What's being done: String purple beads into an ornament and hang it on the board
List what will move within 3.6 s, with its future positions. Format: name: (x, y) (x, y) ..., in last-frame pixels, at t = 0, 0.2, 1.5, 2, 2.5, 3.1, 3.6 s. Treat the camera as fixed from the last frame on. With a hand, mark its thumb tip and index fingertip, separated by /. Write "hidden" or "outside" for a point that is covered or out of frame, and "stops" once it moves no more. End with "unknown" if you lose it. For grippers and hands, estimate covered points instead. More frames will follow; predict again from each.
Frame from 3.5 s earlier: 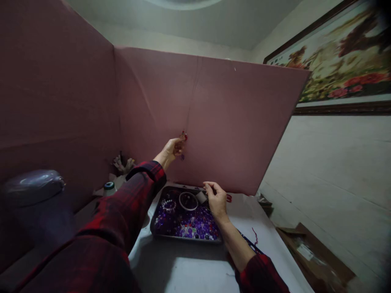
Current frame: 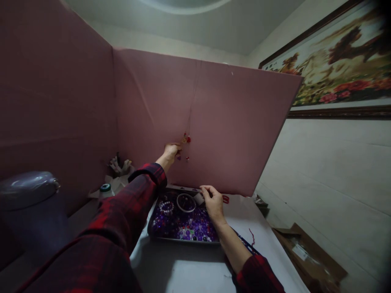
left hand: (183, 148)/(182, 144) (183, 151)/(183, 147) (191, 141)/(185, 138) (189, 141)/(187, 139) unknown

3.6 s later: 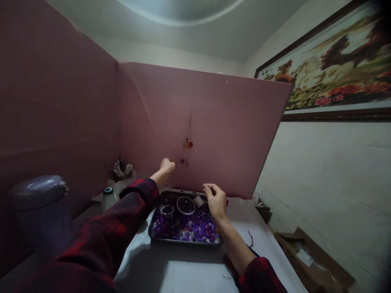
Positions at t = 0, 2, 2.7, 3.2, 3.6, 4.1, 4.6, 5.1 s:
right hand: (206, 185)/(203, 187) (221, 268)/(214, 271) outside (186, 292)/outside outside stops

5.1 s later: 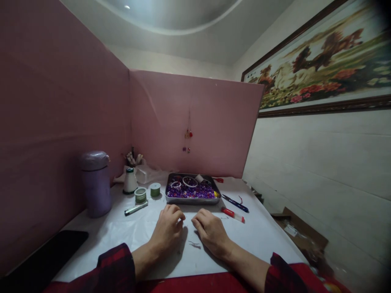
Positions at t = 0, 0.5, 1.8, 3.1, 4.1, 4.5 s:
left hand: (179, 220)/(185, 222) (179, 219)/(184, 221) (181, 220)/(184, 224) (185, 223)/(189, 217) (184, 222)/(188, 211) (183, 220)/(188, 209)
right hand: (195, 219)/(196, 225) (195, 219)/(196, 226) (195, 219)/(194, 225) (197, 217)/(191, 208) (196, 219)/(191, 203) (198, 217)/(193, 200)

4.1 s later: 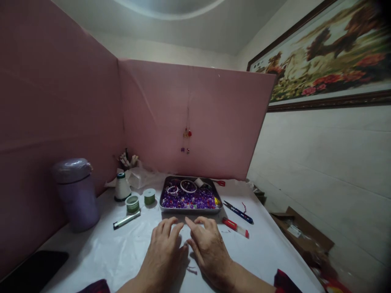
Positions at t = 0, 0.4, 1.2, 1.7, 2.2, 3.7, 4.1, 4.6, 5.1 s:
spool of clear white thread: (199, 182) (199, 182) (199, 182) (199, 182) (199, 182) hidden (200, 171) (194, 201) (193, 213)
left hand: (179, 241)/(184, 228) (178, 239)/(183, 225) (177, 241)/(184, 229) (175, 230)/(178, 226) (183, 192)/(185, 192) (205, 184)/(203, 180) (200, 174)/(199, 165) (195, 211)/(191, 194) (192, 221)/(188, 204)
right hand: (193, 238)/(186, 218) (195, 236)/(190, 216) (192, 239)/(186, 222) (193, 242)/(193, 246) (195, 243)/(192, 246) (205, 218)/(201, 226) (210, 216)/(204, 219) (217, 222)/(215, 209) (209, 216)/(206, 228)

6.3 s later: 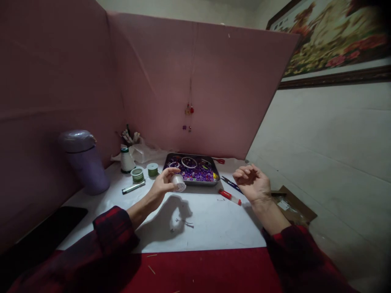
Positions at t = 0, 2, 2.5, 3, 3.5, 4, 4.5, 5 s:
spool of clear white thread: (178, 183) (155, 171) (152, 168) (147, 165) (151, 184) (153, 185) hidden hidden
left hand: (179, 186)/(180, 172) (156, 166)/(157, 164) (152, 164)/(152, 161) (155, 166)/(150, 157) (156, 184)/(157, 183) (163, 182)/(161, 184) (175, 194)/(176, 199) (182, 200)/(182, 205)
right hand: (251, 165)/(255, 172) (262, 169)/(267, 172) (257, 171)/(263, 176) (263, 170)/(269, 177) (273, 172)/(277, 174) (252, 167)/(253, 167) (210, 179)/(211, 183) (192, 198)/(195, 201)

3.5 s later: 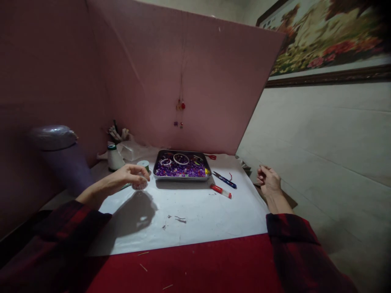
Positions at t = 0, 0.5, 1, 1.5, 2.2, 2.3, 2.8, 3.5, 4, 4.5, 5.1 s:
spool of clear white thread: (139, 181) (141, 182) hidden hidden (164, 196) (163, 196) (172, 191) (196, 195) stops
left hand: (146, 182)/(147, 181) (153, 180)/(152, 181) (166, 191)/(167, 196) (174, 197)/(173, 202) (177, 196)/(177, 196) (176, 196)/(177, 194) (174, 193)/(176, 192) (182, 200)/(181, 205) (177, 197)/(175, 196) (169, 189)/(168, 190) (171, 189)/(170, 190)
right hand: (260, 166)/(264, 168) (241, 161)/(242, 162) (201, 174)/(202, 178) (183, 194)/(187, 197) (184, 204)/(188, 207) (185, 203)/(188, 206) (185, 199)/(189, 204) (181, 208)/(184, 212) (183, 210)/(183, 218) (215, 210)/(220, 216) (230, 232)/(231, 238)

